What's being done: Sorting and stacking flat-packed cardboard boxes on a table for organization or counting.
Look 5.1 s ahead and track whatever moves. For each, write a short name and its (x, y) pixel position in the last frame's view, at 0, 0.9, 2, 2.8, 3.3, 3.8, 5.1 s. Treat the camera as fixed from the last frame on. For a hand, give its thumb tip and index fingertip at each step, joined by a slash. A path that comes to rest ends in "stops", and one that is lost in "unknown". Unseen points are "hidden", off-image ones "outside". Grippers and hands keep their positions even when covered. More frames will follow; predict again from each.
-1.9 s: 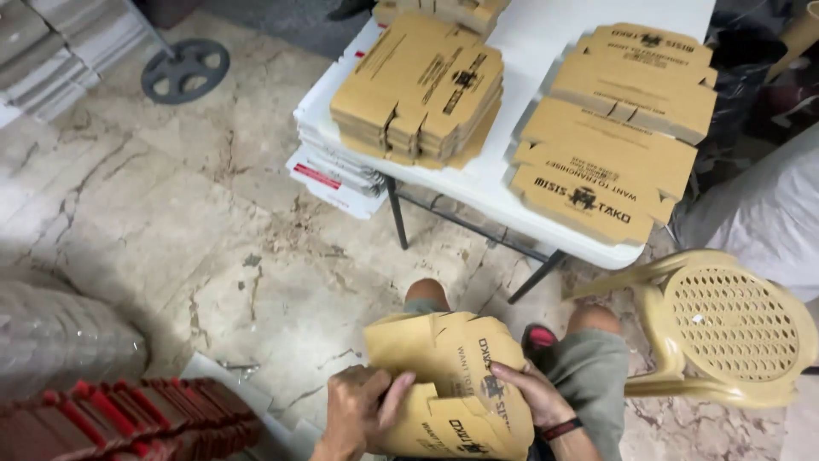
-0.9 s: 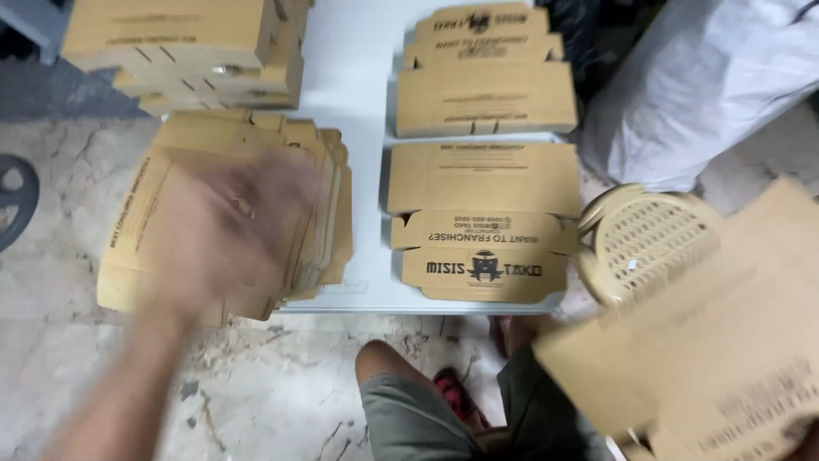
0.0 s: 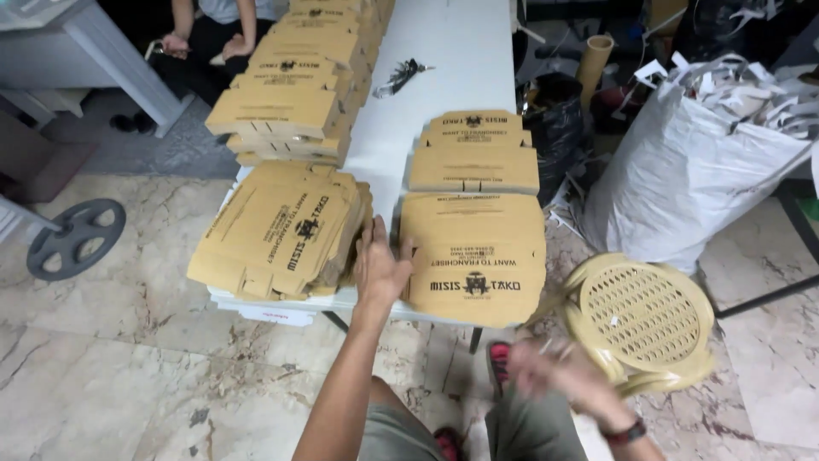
thick stack of flat brown printed boxes: (471, 259) (470, 213) (468, 230) (476, 118) (478, 132) (480, 131) (469, 136)
bundle of flat brown printed boxes: (279, 228) (279, 228) (279, 228) (279, 228) (279, 228) (279, 228) (301, 215)
left hand: (408, 238)/(376, 216) (408, 233)/(381, 191) (401, 251)/(373, 220) (432, 112)/(412, 112) (486, 65)/(456, 61) (497, 77)/(473, 96) (257, 197)/(238, 188)
right hand: (516, 347)/(514, 377) (541, 207)/(551, 165) (539, 227)/(549, 194) (521, 97)/(533, 98) (486, 196)/(482, 198) (459, 192)/(463, 192) (311, 220)/(342, 234)

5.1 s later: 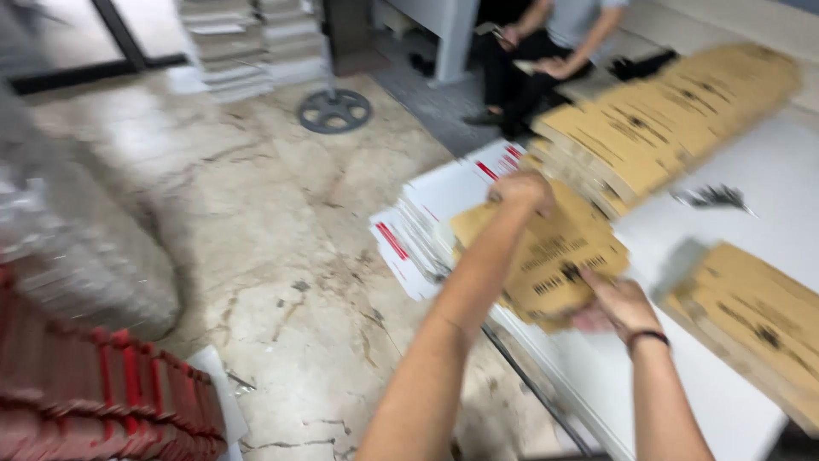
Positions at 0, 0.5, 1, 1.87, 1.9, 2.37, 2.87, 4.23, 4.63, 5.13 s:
bundle of flat brown printed boxes: (557, 250) (549, 252) (569, 266) (711, 408) (711, 408) (719, 408) (725, 409) outside outside outside
left hand: (545, 212)/(529, 191) (540, 218)/(522, 185) (617, 244)/(603, 220) (654, 377)/(645, 316) (650, 376)/(642, 317) (665, 392)/(676, 320) (671, 393)/(674, 323) outside outside/(454, 443) (440, 453)/(419, 401)
right hand: (578, 267)/(580, 295) (591, 276)/(595, 291) (628, 315)/(623, 328) (758, 425)/(778, 394) (779, 439)/(805, 401) (777, 451)/outside outside outside outside outside

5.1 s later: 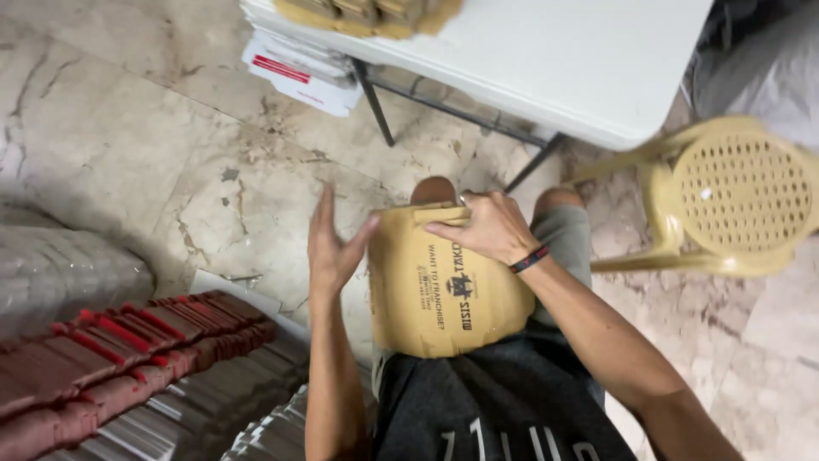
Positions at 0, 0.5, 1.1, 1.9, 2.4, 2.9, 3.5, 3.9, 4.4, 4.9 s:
bundle of flat brown printed boxes: (445, 279) (445, 289) (443, 314) (438, 321) (428, 290) (410, 290) stops
left hand: (392, 216)/(354, 188) (417, 207)/(405, 226) (372, 227)/(369, 272) (354, 238)/(363, 280) (333, 217)/(338, 259) (309, 223)/(321, 263) (315, 226)/(327, 271) (321, 224)/(331, 269) (323, 225)/(333, 270) (328, 225)/(337, 268)
right hand: (428, 229)/(463, 219) (421, 265)/(445, 247) (529, 292)/(487, 278) (498, 322)/(474, 302) (470, 296)/(454, 269) (445, 279)/(432, 259) (458, 279)/(432, 263) (460, 300)/(440, 270) (455, 278)/(433, 242) (455, 309)/(433, 266)

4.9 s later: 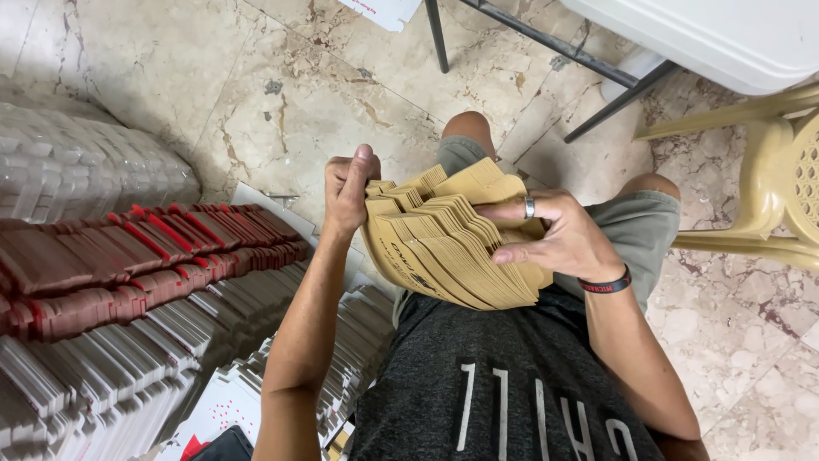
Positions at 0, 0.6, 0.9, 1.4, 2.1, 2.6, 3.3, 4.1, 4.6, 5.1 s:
left hand: (365, 149)/(370, 198) (367, 150)/(371, 200) (370, 147)/(374, 197) (370, 150)/(372, 199) (374, 147)/(376, 197) (371, 151)/(374, 199) (377, 148)/(359, 191) stops
right hand: (493, 261)/(476, 210) (501, 223)/(482, 192) (491, 270)/(479, 216) (496, 265)/(482, 217) (495, 262)/(481, 207) (487, 273)/(476, 211) (479, 267)/(471, 198) (481, 256)/(474, 194) (477, 273)/(462, 202) (478, 265)/(462, 203)

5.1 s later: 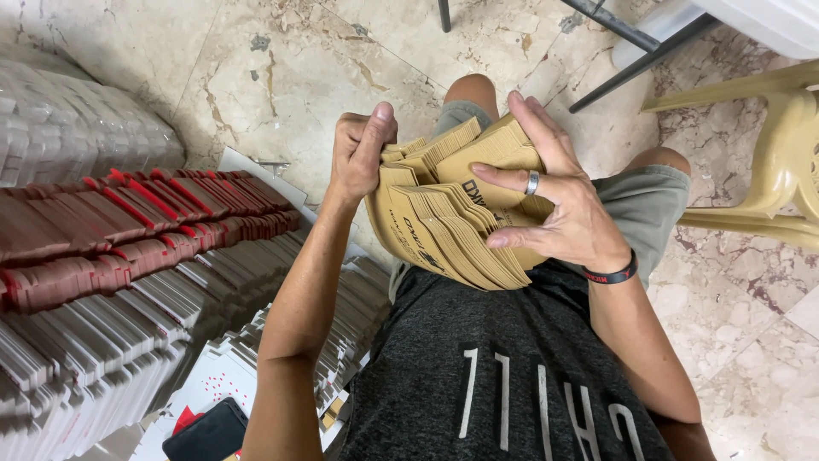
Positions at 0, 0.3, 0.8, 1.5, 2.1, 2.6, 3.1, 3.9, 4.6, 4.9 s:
left hand: (386, 109)/(361, 155) (388, 110)/(367, 159) (390, 108)/(368, 156) (394, 107)/(372, 156) (395, 108)/(370, 158) (399, 109)/(378, 158) (399, 108)/(377, 157) (404, 110)/(379, 156) (411, 108)/(384, 156) (411, 109)/(385, 156)
right hand: (489, 242)/(475, 173) (497, 186)/(476, 172) (482, 242)/(472, 179) (499, 185)/(468, 173) (482, 242)/(467, 179) (488, 224)/(470, 178) (476, 248)/(471, 178) (481, 201)/(488, 161) (473, 252)/(469, 182) (478, 246)/(471, 181)

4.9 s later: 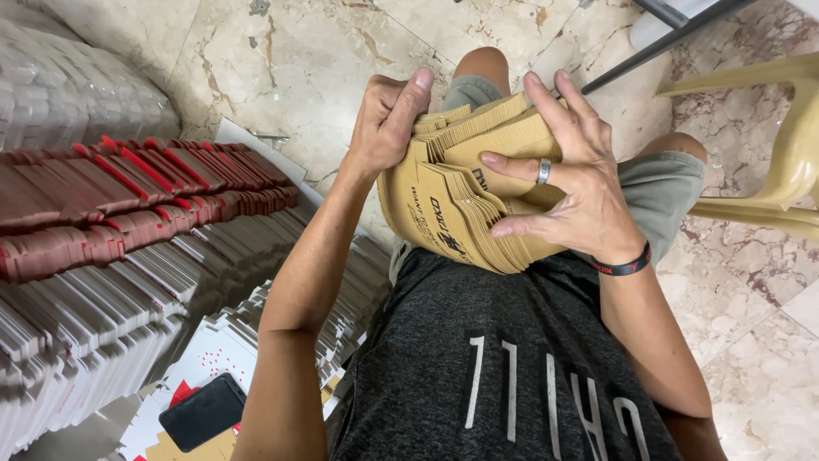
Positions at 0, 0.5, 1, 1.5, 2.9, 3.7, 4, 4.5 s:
left hand: (427, 79)/(396, 130) (436, 77)/(404, 130) (435, 77)/(402, 129) (435, 77)/(404, 130) (450, 50)/(412, 109) (476, 44)/(459, 95) (427, 108)/(470, 68) (416, 164)/(448, 131)
right hand: (491, 229)/(488, 160) (510, 196)/(481, 169) (492, 230)/(481, 166) (504, 180)/(479, 163) (528, 186)/(514, 162) (484, 216)/(502, 238) (567, 226)/(555, 214) (578, 238)/(566, 216)

